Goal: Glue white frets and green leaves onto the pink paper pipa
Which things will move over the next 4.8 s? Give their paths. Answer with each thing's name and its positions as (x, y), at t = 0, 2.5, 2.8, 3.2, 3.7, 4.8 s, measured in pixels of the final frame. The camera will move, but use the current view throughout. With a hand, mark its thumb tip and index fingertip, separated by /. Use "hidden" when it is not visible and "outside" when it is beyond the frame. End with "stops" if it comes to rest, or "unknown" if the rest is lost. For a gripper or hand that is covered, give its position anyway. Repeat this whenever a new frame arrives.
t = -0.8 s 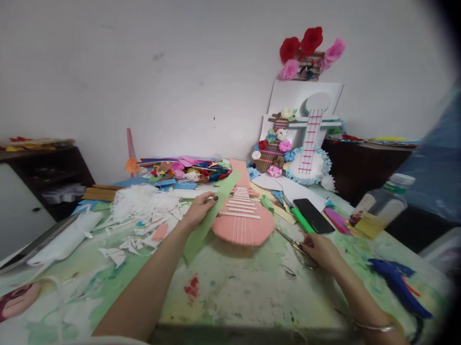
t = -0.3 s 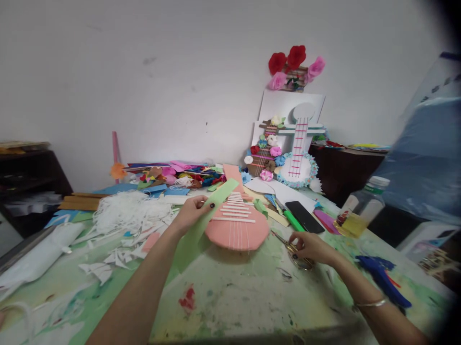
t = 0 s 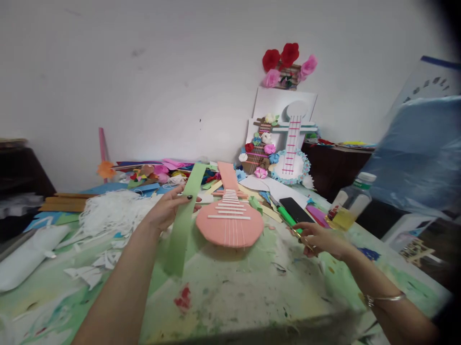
long light green paper strip: (185, 217) hidden (170, 238) (219, 201) (219, 218) hidden
gold-handled scissors: (303, 241) (274, 186) (245, 209) (260, 210) (253, 216) (234, 226)
right hand: (301, 243)/(292, 231) (269, 179)/(271, 180) (238, 209)/(236, 208) (250, 209)/(253, 210) (244, 219)/(246, 218) (227, 219)/(226, 226)

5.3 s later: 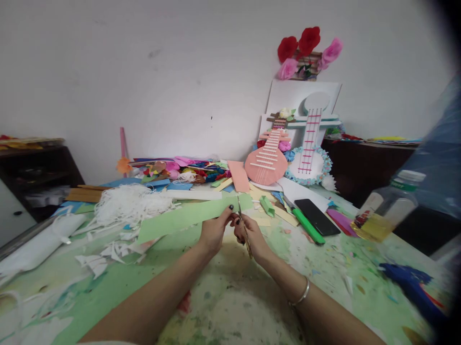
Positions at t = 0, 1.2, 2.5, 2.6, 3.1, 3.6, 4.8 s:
long light green paper strip: (197, 215) (195, 215) (182, 218) stops
gold-handled scissors: (243, 226) (242, 224) (264, 213) (269, 216) (283, 217) hidden (290, 230)
left hand: (234, 208)/(232, 211) (234, 208)/(231, 212) (224, 203)/(222, 208) (229, 208)/(227, 213) (240, 231)/(245, 220) (247, 224)/(244, 222) (241, 217)/(237, 217)
right hand: (235, 218)/(235, 226) (233, 219)/(236, 229) (262, 219)/(262, 216) (270, 223)/(267, 217) (266, 221)/(265, 223) (251, 217)/(248, 216) (245, 227)/(242, 223)

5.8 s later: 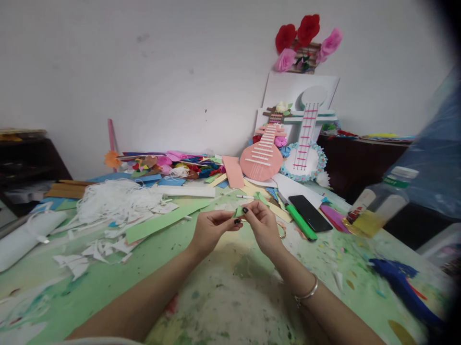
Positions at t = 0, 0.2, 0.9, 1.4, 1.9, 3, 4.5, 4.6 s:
left hand: (241, 221)/(240, 214) (239, 219)/(239, 214) (238, 217)/(240, 216) (240, 217)/(242, 218) (240, 218)/(241, 219) (237, 217)/(237, 228) (234, 216)/(228, 225) (233, 215)/(227, 223)
right hand: (245, 208)/(246, 211) (244, 210)/(245, 212) (242, 211)/(247, 213) (242, 212)/(247, 213) (242, 212)/(250, 215) (240, 215)/(247, 225) (235, 221)/(236, 226) (236, 221)/(237, 224)

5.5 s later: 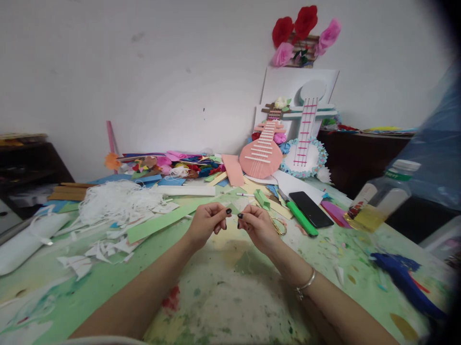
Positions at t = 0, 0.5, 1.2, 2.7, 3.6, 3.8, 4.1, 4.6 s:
gold-handled scissors: (276, 221) (276, 221) (276, 221) (243, 210) (236, 222) stops
small light green paper piece: (235, 210) (230, 212) (231, 213) (231, 219) (224, 203) stops
left hand: (232, 209)/(228, 218) (225, 202)/(228, 213) (231, 211)/(233, 212) (234, 224)/(233, 226) (229, 206)/(232, 203) stops
right hand: (240, 217)/(244, 220) (237, 218)/(240, 224) (241, 219)/(240, 220) (236, 220)/(244, 212) (226, 230)/(240, 226) stops

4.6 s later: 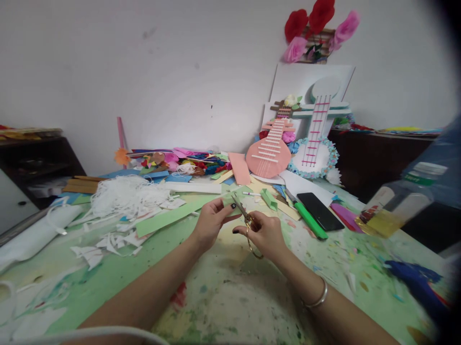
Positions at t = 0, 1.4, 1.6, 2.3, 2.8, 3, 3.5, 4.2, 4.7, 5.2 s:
small light green paper piece: (232, 200) (230, 204) (229, 205) (226, 207) (226, 209) (229, 213) (228, 216) (226, 220) (225, 221) (223, 215)
left hand: (237, 204)/(240, 202) (235, 206)/(235, 206) (234, 206)/(233, 207) (232, 210)/(234, 211) (231, 212)/(231, 211) (235, 215)/(236, 214) (233, 216)/(235, 216) (229, 219)/(228, 219) (228, 222)/(229, 221) (228, 215)/(225, 215)
right hand: (233, 228)/(247, 227) (234, 229)/(250, 230) (234, 230)/(250, 231) (233, 234)/(252, 233) (233, 235)/(250, 232) (232, 234)/(248, 233) (231, 235)/(249, 234) (232, 238)/(249, 235) (233, 238)/(251, 236) (240, 222)/(253, 226)

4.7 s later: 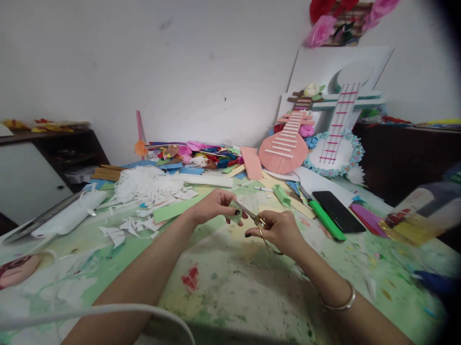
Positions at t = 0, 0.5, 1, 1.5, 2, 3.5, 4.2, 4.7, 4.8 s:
gold-handled scissors: (258, 220) (264, 209) (261, 212) (259, 215) (260, 215) (258, 219) (257, 222) stops
small light green paper piece: (237, 214) (236, 207) (243, 206) (246, 201) (246, 201) (240, 207) (236, 215) (234, 218) (234, 218)
left hand: (240, 215)/(241, 214) (241, 208)/(237, 208) (242, 212)/(241, 218) (247, 205)/(242, 214) (248, 203)/(241, 214) (243, 214)/(246, 219) (235, 220)/(231, 225) (231, 222)/(229, 226) (230, 222)/(228, 226)
right hand: (245, 231)/(263, 231) (252, 216)/(265, 221) (249, 222)/(262, 220) (247, 224)/(261, 222) (246, 222)/(262, 224) (244, 228)/(262, 228) (245, 234)/(260, 231) stops

